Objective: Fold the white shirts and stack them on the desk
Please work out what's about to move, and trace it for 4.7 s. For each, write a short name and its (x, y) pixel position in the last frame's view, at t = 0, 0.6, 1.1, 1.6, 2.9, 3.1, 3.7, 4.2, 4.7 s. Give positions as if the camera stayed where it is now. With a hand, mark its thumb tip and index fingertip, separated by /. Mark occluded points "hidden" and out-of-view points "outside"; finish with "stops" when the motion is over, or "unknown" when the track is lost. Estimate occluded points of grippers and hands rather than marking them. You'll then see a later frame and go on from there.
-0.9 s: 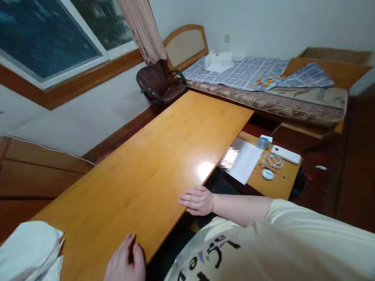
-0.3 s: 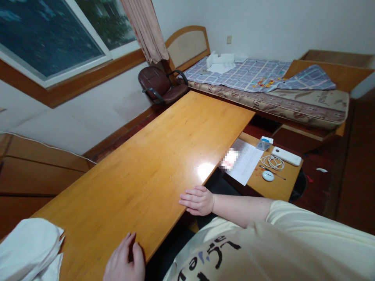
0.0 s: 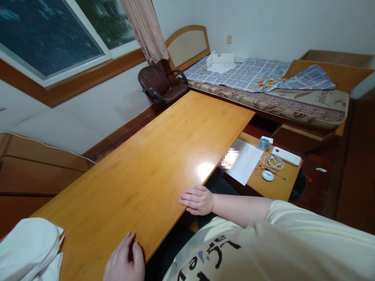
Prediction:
left hand: (136, 243)/(134, 236) (137, 243)/(135, 236) (137, 243)/(136, 236) (136, 244)/(135, 236) (136, 243)/(136, 236) (139, 239)/(132, 227) (121, 220)/(122, 208) (125, 191)/(116, 183) (132, 187)/(119, 180)
right hand: (188, 210)/(180, 203) (189, 209)/(180, 203) (189, 209)/(180, 203) (189, 210)/(181, 203) (190, 208)/(181, 202) (190, 208)/(181, 203) (166, 190)/(158, 182) (147, 175)/(145, 156) (144, 177)/(144, 158)

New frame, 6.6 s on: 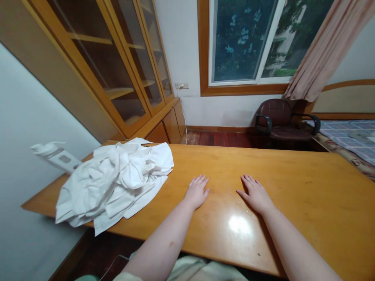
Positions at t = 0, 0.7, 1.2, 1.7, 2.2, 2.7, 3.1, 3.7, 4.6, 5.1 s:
white long-sleeved button-up shirt: (131, 170) (130, 168) (152, 172) (177, 189) (199, 186) (211, 199) (219, 198) (229, 202) (230, 199) (239, 200)
left hand: (208, 190)/(209, 180) (124, 168)/(121, 171) (213, 199)/(214, 197) (224, 228)/(230, 217) (160, 182)/(159, 179) (159, 188)/(156, 178) (186, 181)/(187, 175) (207, 199)/(205, 185) (194, 181)/(193, 169) (203, 168)/(192, 154)
right hand: (238, 189)/(242, 177) (244, 185)/(243, 187) (238, 185)/(235, 184) (231, 195)/(232, 197) (265, 170)/(266, 171) (284, 170)/(285, 166) (224, 190)/(222, 182) (233, 174)/(235, 180) (224, 176)/(219, 172) (272, 159)/(263, 158)

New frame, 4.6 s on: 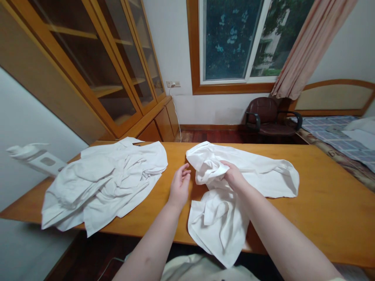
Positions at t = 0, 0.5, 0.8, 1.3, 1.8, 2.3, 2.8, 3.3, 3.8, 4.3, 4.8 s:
white long-sleeved button-up shirt: (223, 191) (231, 192) (234, 192) (234, 195) (234, 197) (234, 195) (234, 195) (236, 192) (227, 189) (217, 186) (215, 193)
left hand: (188, 176)/(187, 165) (197, 163)/(185, 151) (216, 167)/(208, 156) (232, 183)/(236, 170) (226, 185)/(227, 170) (202, 158)/(200, 150) (213, 155)/(213, 134) (218, 139)/(220, 139) (204, 140)/(198, 143) (196, 131)/(190, 133) (195, 145)/(196, 139)
right hand: (216, 169)/(211, 166) (259, 151)/(251, 151) (272, 165)/(271, 163) (250, 161)/(253, 155) (225, 149)/(227, 146) (225, 150)/(228, 150) (229, 154)/(226, 153) (254, 147)/(245, 138) (250, 137)/(251, 137) (242, 132)/(245, 133) (244, 150)/(249, 144)

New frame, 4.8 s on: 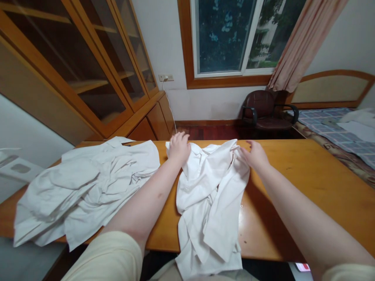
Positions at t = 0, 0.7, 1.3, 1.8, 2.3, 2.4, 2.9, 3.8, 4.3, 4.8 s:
white long-sleeved button-up shirt: (211, 195) (209, 195) (204, 182) (206, 181) (205, 182) (205, 182) (202, 182) (201, 187) (202, 188) (213, 187)
left hand: (188, 145)/(189, 137) (208, 168)/(203, 157) (204, 166)/(200, 155) (199, 163)/(198, 153) (197, 198)/(200, 186) (195, 196)/(198, 184) (179, 182)/(186, 179) (175, 160)/(173, 157) (183, 154)/(180, 152) (167, 144)/(168, 144)
right hand: (241, 148)/(246, 141) (239, 189)/(241, 194) (311, 165)/(310, 167) (328, 175)/(339, 173) (317, 191)/(317, 191) (318, 191)/(317, 191) (338, 193)/(338, 191) (217, 160)/(220, 153) (217, 164)/(220, 156) (241, 159)/(243, 154)

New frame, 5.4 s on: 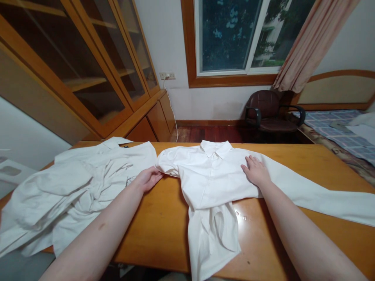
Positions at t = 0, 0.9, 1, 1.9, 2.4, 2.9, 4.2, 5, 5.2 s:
white long-sleeved button-up shirt: (213, 195) (213, 193) (213, 193) (213, 194) (212, 194) (211, 194) (211, 183) (214, 202) (213, 202)
left hand: (160, 169)/(162, 163) (150, 167)/(146, 163) (150, 176)/(144, 170) (109, 170)/(112, 171) (106, 162)/(106, 163) (172, 182)/(171, 178) (181, 191)/(182, 185) (168, 194)/(171, 183) (167, 192)/(169, 189)

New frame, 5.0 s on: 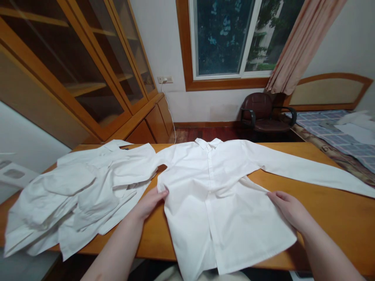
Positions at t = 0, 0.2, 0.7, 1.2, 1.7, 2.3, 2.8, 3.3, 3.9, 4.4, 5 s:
white long-sleeved button-up shirt: (212, 197) (211, 197) (211, 201) (211, 201) (211, 194) (211, 199) (211, 198) (211, 199) (211, 209) stops
left hand: (169, 190)/(171, 181) (168, 189)/(169, 187) (165, 208)/(168, 192) (151, 217)/(150, 199) (128, 214)/(129, 199) (147, 203)/(144, 198) (160, 199)/(161, 190) (183, 216)/(184, 213) (145, 231)/(145, 221) (141, 238)/(142, 228) (183, 267)/(199, 220)
right hand: (266, 193)/(270, 204) (269, 198)/(274, 209) (265, 200)/(267, 204) (275, 214)/(275, 203) (304, 213)/(303, 209) (281, 214)/(277, 213) (278, 209)/(275, 205) (251, 211)/(251, 208) unknown

